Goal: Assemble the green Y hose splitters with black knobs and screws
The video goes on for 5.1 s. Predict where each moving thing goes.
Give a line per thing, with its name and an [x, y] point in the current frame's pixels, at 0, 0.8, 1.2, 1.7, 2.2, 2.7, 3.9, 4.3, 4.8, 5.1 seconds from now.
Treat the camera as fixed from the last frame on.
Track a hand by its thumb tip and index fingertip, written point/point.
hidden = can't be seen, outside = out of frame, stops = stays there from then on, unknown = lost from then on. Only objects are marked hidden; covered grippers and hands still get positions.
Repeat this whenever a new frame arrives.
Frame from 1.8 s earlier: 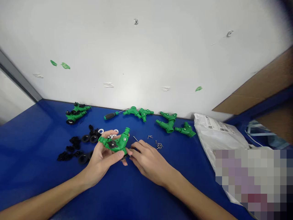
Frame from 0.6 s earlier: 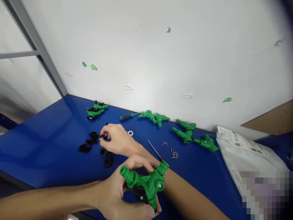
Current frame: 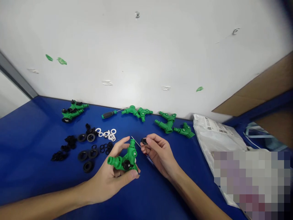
green Y hose splitter: [126, 160] [125, 161] [127, 164] [126, 163] [125, 165] [126, 166] [124, 165] [120, 160] [123, 163] [123, 163]
black knob: [144, 142] [135, 151] [135, 153] [136, 155] [135, 155] [135, 157] [136, 158] [132, 154] [135, 157] [135, 157]
left hand: [136, 169]/[130, 137] [136, 168]/[134, 139] [136, 170]/[135, 140] [138, 173]/[139, 142] [137, 172]/[138, 141] [135, 173]/[137, 143] [135, 172]/[138, 142] [132, 166]/[135, 139] [134, 170]/[137, 142] [135, 171]/[138, 145]
right hand: [146, 139]/[146, 142] [137, 152]/[131, 149] [134, 154]/[133, 160] [133, 160]/[134, 153] [135, 159]/[132, 157] [135, 160]/[131, 157] [140, 164]/[140, 148] [168, 138]/[162, 143] [153, 140]/[152, 144] [152, 142]/[151, 144]

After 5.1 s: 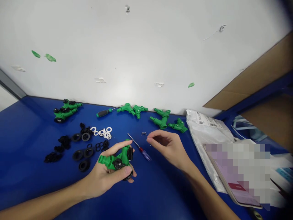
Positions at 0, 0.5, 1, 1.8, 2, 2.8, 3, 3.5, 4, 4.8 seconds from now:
green Y hose splitter: [119, 160] [120, 161] [120, 163] [119, 163] [120, 163] [119, 164] [119, 164] [120, 164] stops
black knob: [130, 153] [131, 155] [132, 157] [131, 157] [131, 157] [131, 158] [130, 158] [131, 158] stops
small silver screw: [148, 140] [134, 154] [134, 155] [133, 157] [133, 156] [133, 157] [132, 157] [134, 157] [134, 158] [135, 159]
left hand: [130, 167]/[133, 142] [133, 169]/[134, 149] [134, 170]/[135, 150] [133, 167]/[135, 150] [133, 167]/[135, 151] [132, 168]/[135, 152] [131, 166]/[134, 152] [131, 167]/[134, 152] [132, 168]/[136, 153] [132, 170]/[135, 154]
right hand: [146, 138]/[146, 140] [137, 155]/[133, 157] [139, 154]/[133, 157] [138, 157]/[134, 161] [138, 157]/[134, 161] [136, 156]/[133, 160] [134, 157]/[132, 160] [136, 157]/[134, 158] [138, 156]/[135, 159] [137, 159]/[135, 162]

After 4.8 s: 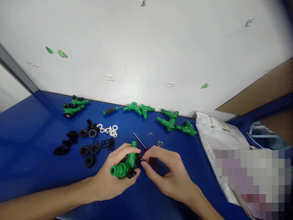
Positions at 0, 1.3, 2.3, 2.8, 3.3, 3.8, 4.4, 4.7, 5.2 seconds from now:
green Y hose splitter: [127, 166] [120, 150] [122, 153] [121, 152] stops
black knob: [139, 160] [130, 142] [131, 146] [130, 144] stops
small silver screw: [142, 160] [132, 142] [133, 146] [132, 144] stops
red and purple handled screwdriver: [145, 147] [165, 134] [161, 148] [158, 146] [158, 148] [157, 148] [156, 148] stops
left hand: [138, 170]/[142, 155] [133, 151]/[131, 138] [132, 154]/[134, 142] [131, 152]/[132, 141] stops
right hand: [144, 160]/[142, 163] [175, 138]/[173, 133] [168, 145]/[167, 149] [163, 147]/[161, 148] [160, 145]/[162, 150] [159, 149]/[159, 148] [157, 149]/[161, 154] [161, 149]/[163, 147] [159, 148]/[160, 149]

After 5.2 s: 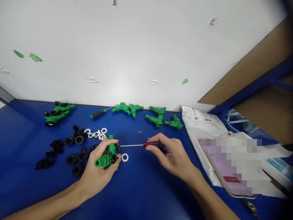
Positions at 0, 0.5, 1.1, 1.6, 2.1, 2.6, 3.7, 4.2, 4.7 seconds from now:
green Y hose splitter: [108, 156] [110, 155] [109, 154] [110, 155] [111, 157] [119, 154] [124, 157] [126, 159] [124, 162]
black knob: [118, 147] [119, 148] [118, 147] [119, 149] [122, 152] [125, 147] [130, 157] [132, 159] [129, 163]
small silver screw: [119, 146] [121, 148] [120, 146] [121, 148] [123, 152] [125, 146] [130, 157] [132, 159] [129, 163]
red and purple handled screwdriver: [142, 145] [144, 147] [144, 148] [144, 146] [145, 140] [135, 143] stops
left hand: [120, 154]/[119, 143] [119, 156]/[120, 144] [121, 153]/[120, 142] [120, 155]/[121, 144] [124, 161]/[123, 144] [120, 145]/[123, 143] [128, 164]/[124, 151] [130, 165]/[125, 153] [128, 171]/[124, 156]
right hand: [146, 146]/[147, 147] [149, 149]/[149, 152] [148, 150]/[150, 149] [147, 147]/[146, 147] [145, 138]/[150, 146] [134, 152]/[131, 141] [156, 173]/[145, 175] unknown

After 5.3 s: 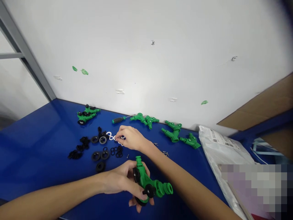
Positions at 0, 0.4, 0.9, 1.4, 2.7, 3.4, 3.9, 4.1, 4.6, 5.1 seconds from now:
green Y hose splitter: [146, 182] [145, 179] [145, 184] [145, 188] [149, 185] [148, 183] [148, 191] [148, 191] [145, 182] [145, 179]
black knob: [149, 191] [150, 187] [154, 194] [153, 202] [155, 197] [153, 196] [154, 207] [152, 208] [152, 194] [152, 190]
small silver screw: [149, 191] [151, 187] [154, 194] [153, 203] [155, 198] [153, 196] [154, 208] [152, 209] [152, 195] [152, 191]
black rubber O-ring: hidden [117, 141] [145, 155] [145, 161] [151, 158] [151, 158] [152, 164] [152, 165] [147, 157] [145, 154]
left hand: [150, 200]/[146, 179] [151, 193]/[146, 175] [152, 201]/[149, 176] [148, 206]/[151, 182] [153, 194]/[150, 158] [151, 192]/[150, 158] [152, 203]/[150, 168] [151, 205]/[151, 168] [148, 192]/[145, 160] [149, 187]/[143, 157]
right hand: [117, 140]/[115, 140] [118, 140]/[118, 142] [146, 154]/[146, 151] [149, 165]/[145, 161] [152, 161]/[152, 160] [151, 161]/[156, 163] [154, 169]/[156, 166] [151, 168]/[156, 168] [148, 157]/[152, 162] [147, 156]/[148, 158]

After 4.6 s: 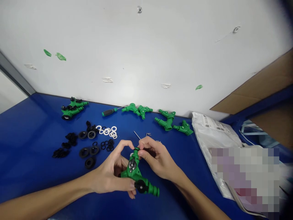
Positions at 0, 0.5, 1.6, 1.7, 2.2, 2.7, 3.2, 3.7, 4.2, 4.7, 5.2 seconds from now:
green Y hose splitter: [135, 175] [134, 172] [140, 180] [140, 183] [137, 179] [137, 177] [132, 160] [133, 161] [129, 151] stops
black knob: [141, 186] [142, 183] [147, 193] [147, 197] [145, 193] [145, 189] [139, 167] [139, 169] [135, 156] [133, 155] [134, 154]
small silver screw: [141, 187] [142, 183] [147, 195] [147, 198] [145, 194] [145, 190] [139, 168] [139, 170] [135, 156] [133, 155] [134, 154]
black rubber O-ring: [137, 149] [135, 146] [141, 157] [142, 159] [139, 156] [138, 154] [133, 138] [134, 139] [126, 131] [126, 131] [125, 129]
black rubber O-ring: hidden hidden hidden hidden [112, 142] [121, 139] [151, 161] [156, 164] [151, 155] [149, 155] [148, 154]
left hand: [137, 186]/[136, 152] [138, 180]/[133, 149] [140, 189]/[137, 164] [139, 194]/[139, 162] [137, 194]/[141, 154] [139, 189]/[140, 153] [138, 166]/[134, 135] [137, 166]/[136, 134] [133, 154]/[126, 127] [132, 152]/[125, 127] [132, 150]/[125, 126]
right hand: [138, 150]/[143, 154] [136, 149]/[138, 150] [134, 139]/[135, 143] [125, 143]/[124, 143] [113, 144]/[112, 143] [119, 137]/[119, 139] [150, 162]/[150, 160] [155, 165]/[155, 165] [151, 157]/[147, 154] [148, 158]/[145, 152] [147, 157]/[142, 150]

